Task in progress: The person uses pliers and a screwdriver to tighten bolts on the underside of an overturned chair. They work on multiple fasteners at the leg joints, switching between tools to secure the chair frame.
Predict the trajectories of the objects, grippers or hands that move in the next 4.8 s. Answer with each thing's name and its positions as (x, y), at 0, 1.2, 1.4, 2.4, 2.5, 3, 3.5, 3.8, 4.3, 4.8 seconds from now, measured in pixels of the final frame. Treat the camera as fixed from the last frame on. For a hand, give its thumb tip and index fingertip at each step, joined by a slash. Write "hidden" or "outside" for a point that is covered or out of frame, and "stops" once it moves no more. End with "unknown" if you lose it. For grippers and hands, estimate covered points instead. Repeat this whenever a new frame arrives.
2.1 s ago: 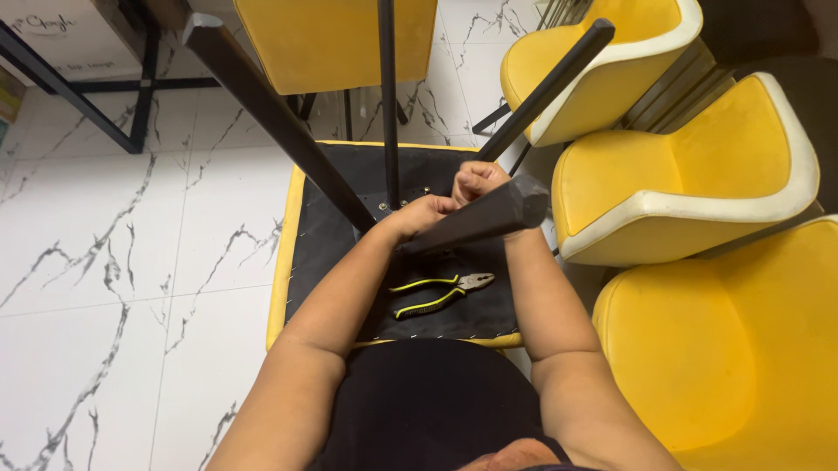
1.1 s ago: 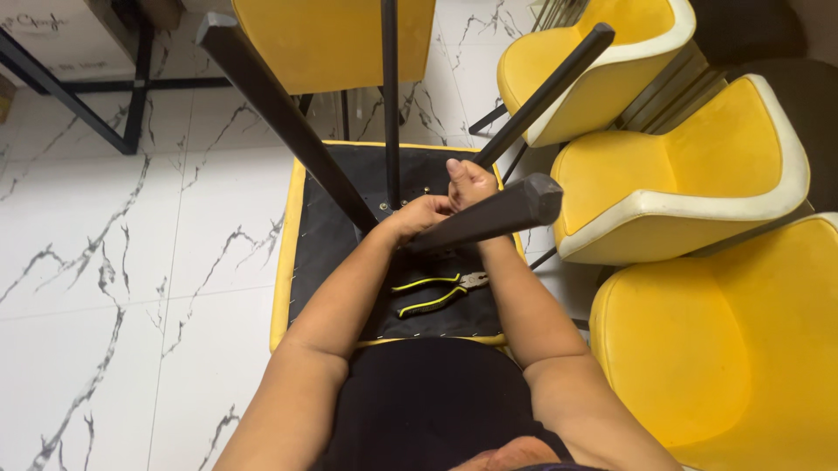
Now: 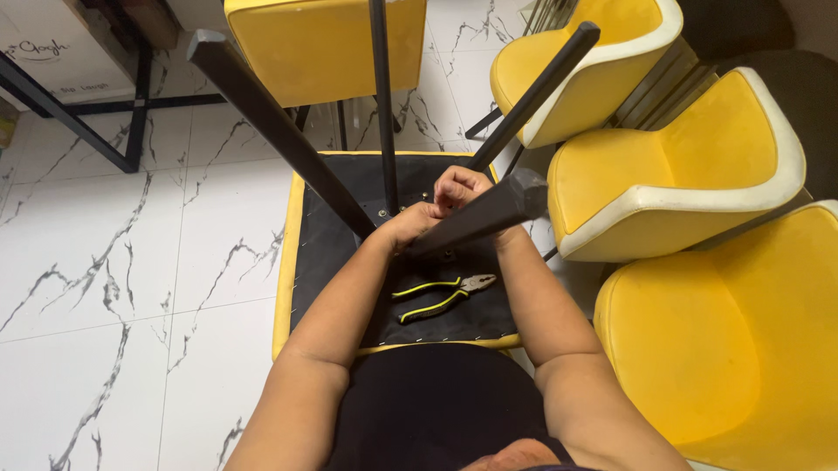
left hand: (452, 227)/(457, 226) (455, 228)/(459, 225) (454, 228)/(459, 229) (456, 225)/(462, 217) (455, 224)/(460, 218) (461, 227)/(469, 219) (461, 231)/(467, 230) (475, 221)/(480, 214) (463, 232)/(471, 226) (462, 233)/(464, 232)
right hand: (445, 185)/(448, 198) (451, 182)/(453, 203) (453, 188)/(456, 205) (453, 175)/(453, 194) (445, 178)/(450, 195) (466, 167)/(467, 188) (467, 196)/(471, 206) (488, 158)/(484, 179) (470, 167)/(473, 189) (474, 184)/(478, 202)

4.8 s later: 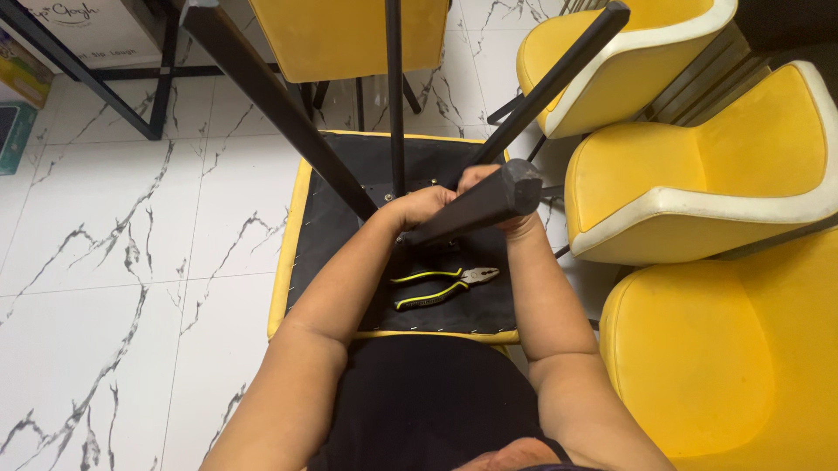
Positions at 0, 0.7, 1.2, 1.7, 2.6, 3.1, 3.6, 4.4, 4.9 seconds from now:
left hand: (463, 224)/(465, 223) (462, 216)/(466, 217) (464, 215)/(470, 209) (463, 212)/(467, 207) (460, 215)/(464, 215) (459, 218)/(466, 212) (454, 215)/(461, 213) (455, 212)/(463, 212) (439, 207)/(444, 202)
right hand: (474, 175)/(478, 194) (465, 171)/(473, 191) (466, 159)/(470, 177) (475, 154)/(470, 178) (461, 160)/(462, 174) (472, 152)/(467, 178) (447, 161)/(459, 187) (455, 161)/(469, 188) (462, 160)/(463, 191)

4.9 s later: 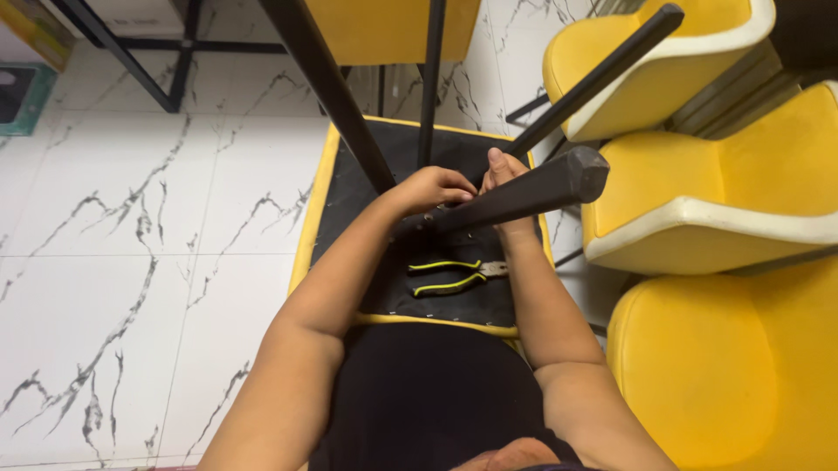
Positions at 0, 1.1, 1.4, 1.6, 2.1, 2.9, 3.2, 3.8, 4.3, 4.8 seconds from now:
red-handled screwdriver: hidden (424, 178) (408, 186) (445, 169) (423, 255) (382, 219) (383, 215) (386, 203) (378, 202) (377, 202)
left hand: (466, 197)/(471, 194) (380, 209)/(383, 201) (370, 219)/(373, 212) (371, 237)/(375, 226) (374, 244)/(382, 230) (381, 244)/(384, 234) (380, 244)/(384, 235) (388, 222)/(396, 215) stops
right hand: (498, 151)/(496, 182) (447, 119)/(452, 151) (422, 123)/(434, 155) (456, 118)/(467, 145) (463, 279)/(475, 286) (384, 172)/(398, 198) (378, 168)/(393, 194) (369, 186)/(371, 179) (366, 203)/(361, 176) (369, 209)/(361, 178)

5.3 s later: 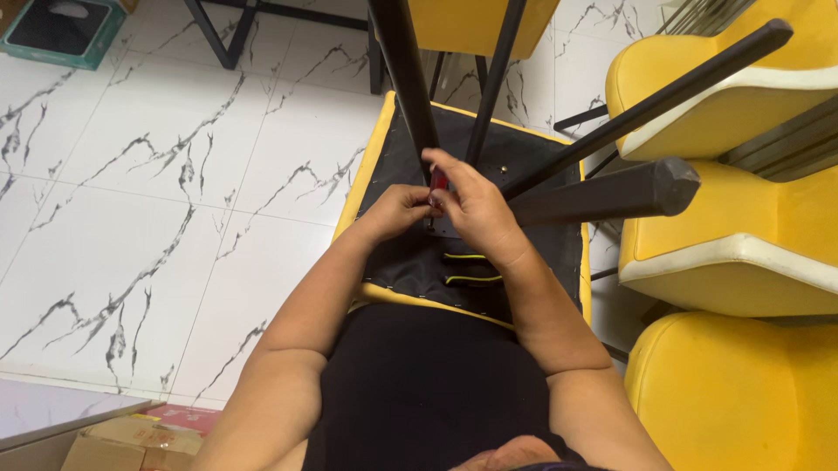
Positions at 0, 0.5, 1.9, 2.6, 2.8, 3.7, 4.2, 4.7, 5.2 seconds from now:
red-handled screwdriver: (437, 187) (441, 191) (440, 181) (444, 181) (447, 187) (467, 229) (450, 207) (445, 199) (444, 198)
left hand: (433, 212)/(443, 205) (437, 213)/(436, 208) (450, 209)/(451, 189) (455, 211)/(457, 196) (447, 219)/(454, 208) (422, 209)/(437, 205) (423, 218)/(436, 213) stops
right hand: (436, 194)/(430, 159) (439, 191)/(435, 169) (432, 180)/(438, 159) (435, 140)/(430, 150) (423, 154)/(426, 172) (479, 229)/(485, 244) (458, 171)/(463, 193) (445, 160)/(454, 183) (437, 151)/(447, 177)

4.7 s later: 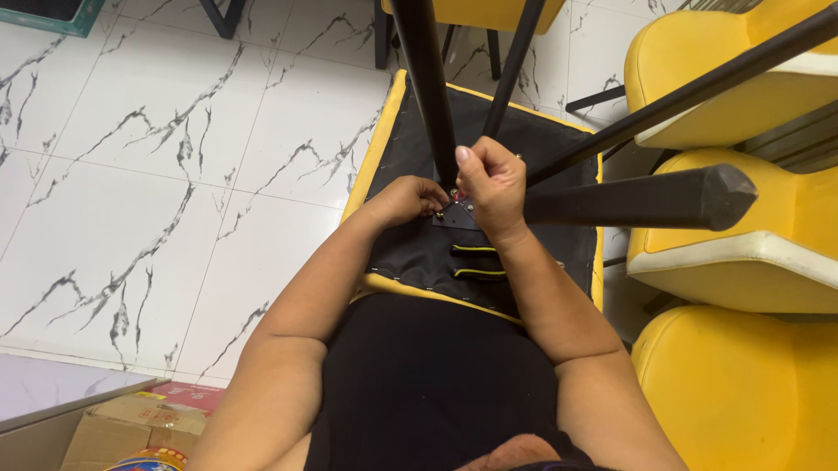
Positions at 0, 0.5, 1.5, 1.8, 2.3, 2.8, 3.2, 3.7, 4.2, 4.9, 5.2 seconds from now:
red-handled screwdriver: (458, 195) (457, 194) (459, 194) (455, 196) (451, 191) (453, 192) (453, 197) (464, 194) (469, 189) (471, 208) (457, 200)
left hand: (430, 208)/(446, 203) (431, 207)/(446, 202) (431, 208)/(446, 204) (433, 207)/(445, 204) (436, 209)/(445, 202) (449, 206)/(456, 199) (452, 210)/(457, 201) (434, 202)/(438, 183) (427, 68)/(438, 17) (467, 61)/(444, 82) (438, 105)/(429, 66)
right hand: (460, 153)/(469, 177) (451, 143)/(462, 171) (453, 146)/(464, 172) (446, 146)/(457, 172) (454, 128)/(455, 158) (449, 144)/(454, 147) (442, 141)/(447, 144) (472, 134)/(471, 150) (484, 136)/(480, 152) (482, 159)/(482, 173) (454, 157)/(457, 169)

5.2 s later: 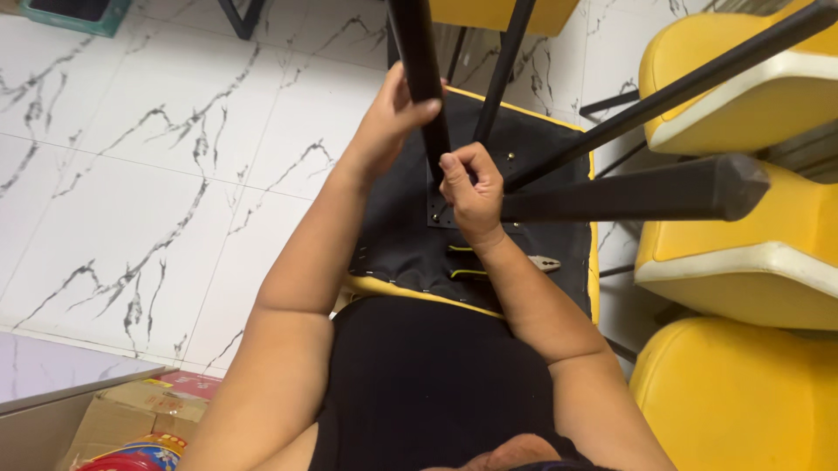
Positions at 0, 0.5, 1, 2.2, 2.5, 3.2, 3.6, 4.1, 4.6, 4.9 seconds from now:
red-handled screwdriver: (449, 203) (451, 202) (468, 190) (459, 185) (455, 190) (451, 197) (448, 176) (456, 160) (444, 180) (468, 168)
left hand: (432, 109)/(425, 70) (438, 233)/(449, 217) (459, 213)/(460, 202) (451, 210)/(455, 205) (453, 211)/(461, 202) (449, 213)/(457, 206) (446, 209)/(450, 197) (449, 199)/(453, 186) (450, 200)/(452, 193) (453, 201)/(457, 193)
right hand: (446, 161)/(450, 172) (447, 144)/(450, 156) (475, 137)/(479, 150) (448, 179)/(456, 159) (453, 189)/(452, 165) (448, 193)/(450, 174) (439, 158)/(426, 154) (483, 120)/(452, 145) (453, 121)/(446, 150) (468, 137)/(465, 141)

